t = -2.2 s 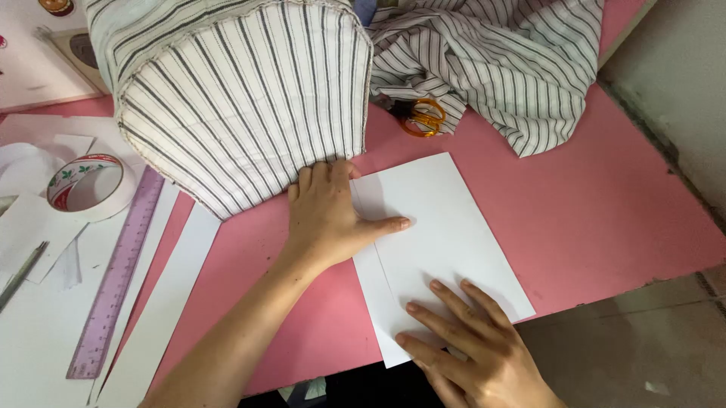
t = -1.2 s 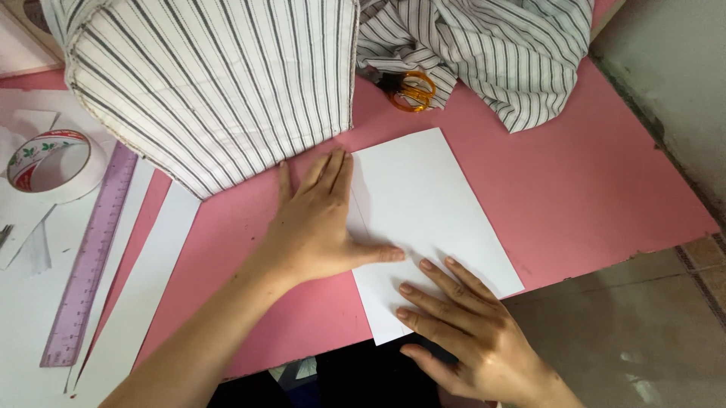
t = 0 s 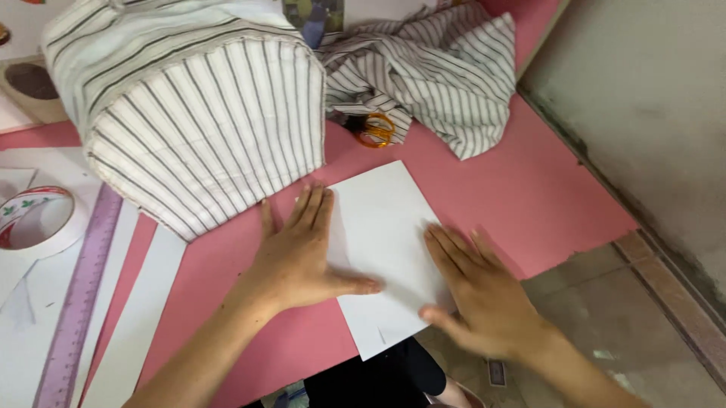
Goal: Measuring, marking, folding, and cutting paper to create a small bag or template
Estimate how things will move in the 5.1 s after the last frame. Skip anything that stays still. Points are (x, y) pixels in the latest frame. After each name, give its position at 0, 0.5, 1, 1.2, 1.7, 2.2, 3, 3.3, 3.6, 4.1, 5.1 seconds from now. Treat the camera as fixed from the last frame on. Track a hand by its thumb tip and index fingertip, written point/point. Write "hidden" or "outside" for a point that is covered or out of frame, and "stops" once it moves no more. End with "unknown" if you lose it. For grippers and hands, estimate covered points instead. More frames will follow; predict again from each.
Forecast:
white creased paper sheet: (383, 255) (389, 259) (386, 268) (378, 290) (348, 299) (360, 277) (310, 308) (308, 307) (319, 284) (324, 268) (324, 268)
purple transparent ruler: (82, 295) (82, 295) (82, 295) (82, 295) (82, 295) (82, 295) (9, 368) (262, 374) (283, 390) (290, 341) (290, 341)
yellow pencil: hidden hidden (111, 186) (111, 186) (111, 186) (111, 186) (111, 186) (111, 186) (111, 186) (111, 186) (137, 160)
left hand: (383, 286)/(327, 190) (381, 296)/(330, 199) (325, 255)/(298, 210) (307, 287)/(283, 240) (280, 313)/(267, 259) (220, 328)/(254, 299) (0, 361)/(58, 376) outside (329, 370)/outside (304, 338)/(278, 375) (120, 184)/(124, 187)
right hand: (419, 312)/(428, 236) (385, 220)/(398, 168) (418, 200)/(420, 182) (362, 267)/(380, 213) (383, 345)/(351, 284) (427, 297)/(366, 284) (326, 351)/(302, 298) (331, 319)/(304, 289) (338, 308)/(322, 266) (324, 311)/(332, 255) (318, 271)/(309, 237)

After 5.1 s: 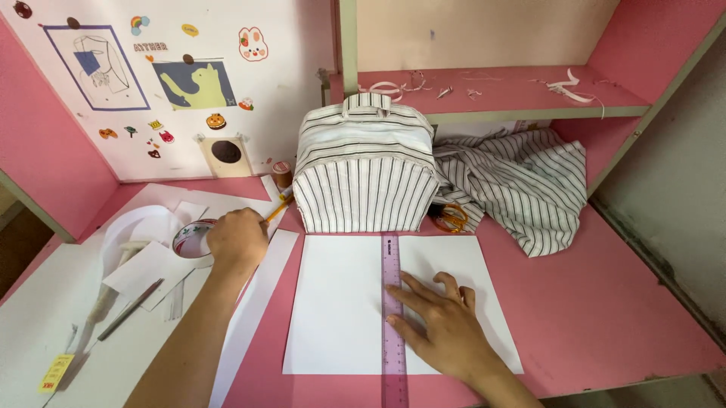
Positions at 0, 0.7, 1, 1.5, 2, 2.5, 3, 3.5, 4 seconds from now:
white creased paper sheet: (398, 298) (398, 298) (398, 298) (398, 298) (398, 298) (399, 311) (403, 321) stops
purple transparent ruler: (392, 323) (392, 323) (392, 323) (398, 329) (383, 322) (386, 333) (388, 340) stops
yellow pencil: (276, 211) (297, 252) (467, 267) (483, 263) (504, 253) (472, 241) (475, 235) (448, 237) (485, 223)
left hand: (262, 225)/(262, 228) (263, 299)/(275, 301) (389, 297)/(399, 274) (399, 326)/(387, 258) (387, 328)/(384, 252) (393, 325)/(381, 259) stops
right hand: (393, 319)/(388, 291) (418, 304)/(425, 255) (465, 240)/(447, 251) (518, 253)/(466, 234) (471, 238)/(479, 242) (433, 238)/(442, 211) (448, 245)/(459, 200) (427, 214)/(409, 224) (460, 214)/(461, 213)

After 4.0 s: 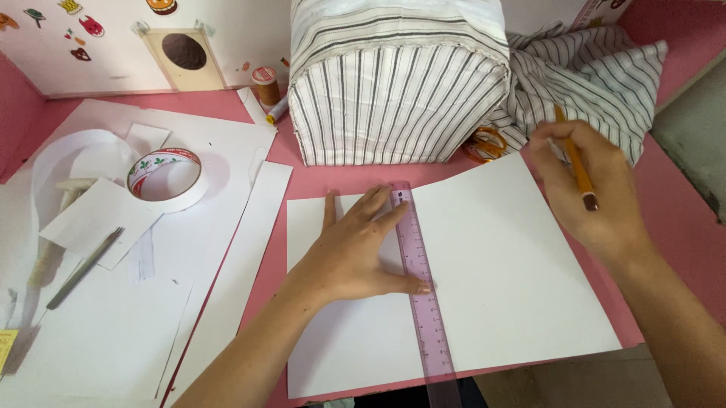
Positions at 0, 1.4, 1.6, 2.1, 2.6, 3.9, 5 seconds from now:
white creased paper sheet: (433, 274) (433, 274) (433, 274) (443, 271) (441, 272) (405, 269) (461, 278)
yellow pencil: (574, 156) (481, 67) (505, 94) (610, 210) (486, 199) (417, 238) (561, 205)
small striped backpack: (397, 74) (338, 75) (344, 82) (337, 179) stops
left hand: (428, 294)/(407, 205) (439, 292)/(412, 204) (440, 291)/(412, 204) (434, 290)/(408, 216) (428, 307)/(402, 220) (464, 310)/(442, 212) (457, 287)/(428, 192)
right hand: (535, 143)/(532, 141) (467, 20)/(436, 47) (483, 35)/(447, 25) (543, 209)/(585, 228) (439, 203)/(456, 205) (409, 238)/(415, 227) (513, 198)/(543, 199)

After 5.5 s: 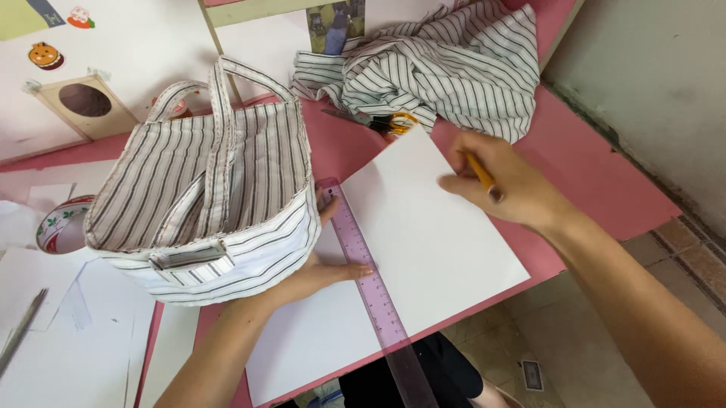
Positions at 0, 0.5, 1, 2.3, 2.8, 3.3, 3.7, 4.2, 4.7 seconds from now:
white creased paper sheet: (375, 258) (374, 260) (374, 260) (374, 260) (367, 269) (369, 269) (349, 305) stops
purple transparent ruler: (374, 295) (374, 295) (374, 295) (360, 309) (329, 303) (329, 303) (327, 300) (293, 304) (177, 319)
yellow pencil: (479, 170) (390, 174) (375, 180) hidden (510, 266) (506, 229) (529, 137) (387, 159) (365, 174)
small striped backpack: (206, 199) (206, 199) (206, 199) (196, 214) (127, 159) (143, 72) (120, 83) stops
left hand: (366, 272)/(334, 198) (365, 279)/(342, 190) (369, 276)/(333, 194) (352, 274)/(334, 199) (253, 257)/(239, 225) (254, 175)/(230, 175) (339, 262)/(278, 239) (296, 290)/(269, 264) (169, 263)/(167, 235)
right hand: (441, 183)/(466, 176) (370, 160)/(362, 161) (368, 167)/(363, 179) (558, 243)/(506, 240) (442, 240)/(441, 208) (441, 232)/(441, 203) (452, 149)/(442, 128) (448, 161)/(415, 148) (409, 133)/(408, 123)

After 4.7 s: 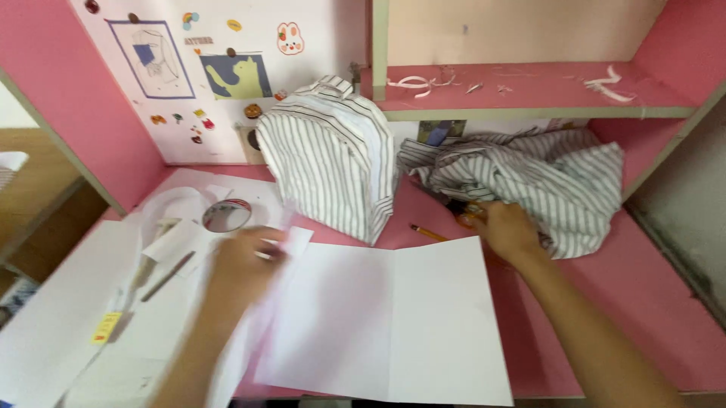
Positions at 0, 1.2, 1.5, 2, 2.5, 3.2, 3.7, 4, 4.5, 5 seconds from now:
white creased paper sheet: (391, 320) (463, 325) (532, 279) (477, 174) (419, 124) (446, 172) stops
purple transparent ruler: (267, 300) (196, 263) stops
orange-handled scissors: (459, 207) (577, 296) (696, 278) (626, 300) (482, 295) (470, 295) stops
left hand: (283, 258)/(288, 239) (377, 307)/(356, 261) (412, 286)/(393, 260) (368, 219)/(369, 217) (336, 199)/(316, 231) (354, 219)/(350, 224) (357, 220)/(325, 240) (356, 221)/(349, 230) (357, 221)/(337, 240) (357, 222)/(344, 237)
right hand: (476, 220)/(479, 212) (546, 302)/(566, 283) (632, 286)/(668, 273) (609, 306)/(585, 318) (468, 305)/(462, 296) (458, 306)/(450, 293) (458, 308)/(450, 292) (459, 311)/(451, 291) (453, 310)/(452, 296) (460, 309)/(452, 294)

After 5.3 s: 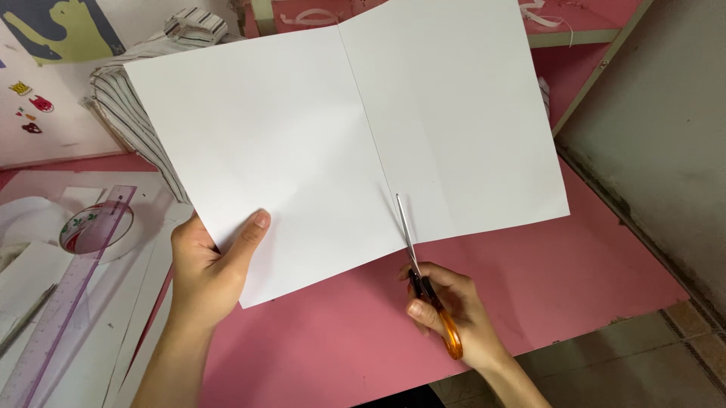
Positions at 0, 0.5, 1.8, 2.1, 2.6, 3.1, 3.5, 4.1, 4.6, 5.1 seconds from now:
white creased paper sheet: (370, 142) (370, 141) (370, 139) (369, 139) (397, 160) stops
orange-handled scissors: (416, 279) (417, 278) (417, 279) (417, 279) (430, 279) stops
left hand: (262, 217)/(250, 238) (262, 214)/(232, 250) (263, 217)/(226, 253) (266, 218)/(225, 253) (288, 229)/(282, 243) (294, 232)/(290, 244) (293, 231)/(292, 238) (291, 231)/(266, 262) (292, 233)/(285, 253) (290, 232)/(296, 227)
right hand: (407, 304)/(400, 284) (402, 302)/(398, 288) (396, 300)/(403, 292) (395, 301)/(405, 294) (409, 292)/(419, 305) (409, 291)/(432, 312) (410, 289)/(417, 303) stops

